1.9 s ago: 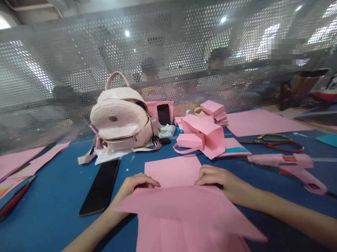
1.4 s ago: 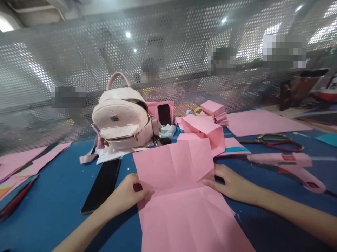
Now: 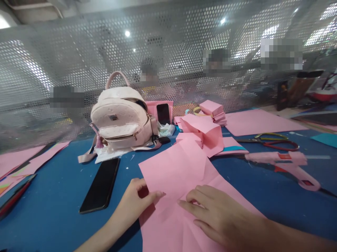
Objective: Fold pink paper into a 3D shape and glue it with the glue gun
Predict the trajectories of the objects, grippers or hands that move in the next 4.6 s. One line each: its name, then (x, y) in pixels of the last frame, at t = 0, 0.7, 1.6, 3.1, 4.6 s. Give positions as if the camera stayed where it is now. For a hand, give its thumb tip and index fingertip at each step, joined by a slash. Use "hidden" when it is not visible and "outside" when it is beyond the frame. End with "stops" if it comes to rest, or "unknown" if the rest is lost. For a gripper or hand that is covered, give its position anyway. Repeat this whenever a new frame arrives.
creased pink paper sheet: (184, 196) (183, 201) (194, 213) (189, 209) (196, 214)
left hand: (162, 191)/(161, 194) (164, 205)/(168, 196) (157, 216)/(173, 211) (171, 204)/(173, 219) (155, 220)/(185, 199)
right hand: (194, 217)/(179, 206) (192, 219)/(177, 202) (199, 224)/(187, 216) (200, 215)/(184, 201) (203, 203)/(207, 208)

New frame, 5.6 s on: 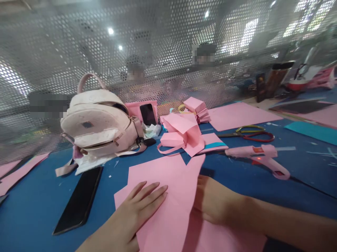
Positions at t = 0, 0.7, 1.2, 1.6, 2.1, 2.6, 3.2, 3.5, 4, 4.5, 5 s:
creased pink paper sheet: (179, 210) (170, 203) (162, 200) (163, 208) (168, 221) (170, 225) (167, 238) (167, 236) (168, 238) (169, 242) (169, 244)
left hand: (143, 234)/(168, 196) (142, 213)/(150, 209) unknown
right hand: (187, 204)/(181, 205) (186, 182)/(188, 186) (184, 177)/(183, 157) (186, 189)/(186, 188) (185, 188)/(182, 194) (195, 197)/(168, 197) (198, 201)/(162, 201) (212, 195)/(180, 196) (228, 199)/(199, 197) (219, 201)/(196, 196) (204, 214)/(180, 208)

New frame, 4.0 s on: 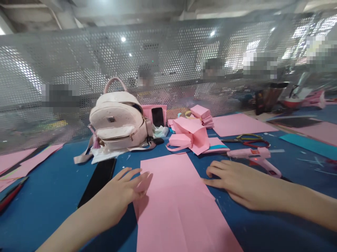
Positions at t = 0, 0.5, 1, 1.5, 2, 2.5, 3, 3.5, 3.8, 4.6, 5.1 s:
creased pink paper sheet: (180, 216) (181, 219) (181, 220) (182, 221) (185, 213) (184, 199) (180, 202) (173, 209) (167, 225) (185, 221) (181, 228)
left hand: (117, 200)/(147, 197) (119, 192)/(136, 186) (137, 205)/(158, 191) (145, 205)/(158, 200) (152, 182)/(145, 201) (156, 188)/(156, 191) (156, 183)/(153, 181) (152, 197)/(148, 194) (146, 215)/(132, 209) (165, 190)/(164, 197) (171, 193)/(172, 201)
right hand: (230, 189)/(205, 187) (222, 190)/(203, 186) (210, 199)/(190, 193) (206, 204)/(190, 189) (190, 162)/(181, 161) (176, 148)/(173, 150) (174, 148)/(171, 150) (184, 165)/(189, 162) (195, 202)/(195, 193) (203, 176)/(196, 179) (188, 196)/(186, 199)

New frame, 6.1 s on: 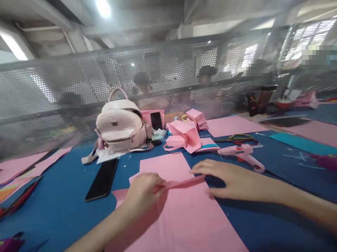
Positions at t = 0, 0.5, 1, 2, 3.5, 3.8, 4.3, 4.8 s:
creased pink paper sheet: (176, 213) (181, 209) (189, 210) (181, 220) (182, 200) (189, 193) (180, 193) (176, 184)
left hand: (160, 188)/(160, 194) (172, 179)/(161, 183) (175, 184)/(167, 187) (173, 199)/(176, 206) (180, 176)/(166, 178) (179, 176)/(161, 180) (171, 177)/(165, 180) (171, 174)/(176, 176)
right hand: (208, 187)/(193, 176) (187, 164)/(181, 166) (182, 165)/(177, 170) (204, 222)/(195, 206) (179, 151)/(177, 155) (173, 135)/(173, 141) (176, 197)/(171, 190) (172, 192)/(172, 194)

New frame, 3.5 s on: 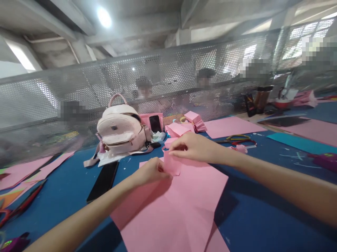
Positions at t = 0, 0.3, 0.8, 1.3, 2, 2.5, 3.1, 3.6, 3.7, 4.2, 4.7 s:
creased pink paper sheet: (176, 200) (182, 193) (176, 193) (172, 185) (171, 188) (176, 181) (180, 179) stops
left hand: (176, 177)/(162, 178) (174, 176)/(158, 181) (167, 178)/(162, 181) (167, 175)/(172, 177) (164, 202)/(175, 185) (169, 177)/(176, 161) (172, 190)/(172, 163) (168, 189)/(169, 165) (168, 188)/(169, 165) (167, 184)/(172, 166) (167, 185)/(169, 168)
right hand: (173, 152)/(172, 156) (166, 137)/(167, 143) (172, 197)/(167, 190) (168, 192)/(169, 194) (167, 194)/(166, 195) (173, 169)/(172, 173) (172, 169)/(184, 174) unknown

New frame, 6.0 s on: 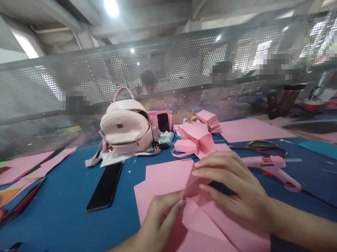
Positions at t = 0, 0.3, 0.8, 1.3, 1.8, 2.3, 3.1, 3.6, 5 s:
creased pink paper sheet: (205, 210) (206, 219) (209, 226) (210, 215) (211, 215) (207, 228) (192, 201) (193, 185) (196, 200)
left hand: (187, 198)/(201, 201) (188, 197)/(195, 215) (193, 209)/(207, 217) (187, 210)/(204, 200) (191, 219)/(197, 196) (198, 216)/(205, 222) (172, 177)/(167, 193) (162, 169)/(161, 176) (171, 180)/(169, 193)
right hand: (204, 186)/(194, 176) (197, 189)/(185, 184) (197, 196)/(191, 198) (198, 183)/(197, 189) (198, 181)/(198, 187) (195, 202)/(191, 205) (203, 191)/(193, 194) (201, 155)/(202, 146) (194, 174)/(197, 172)

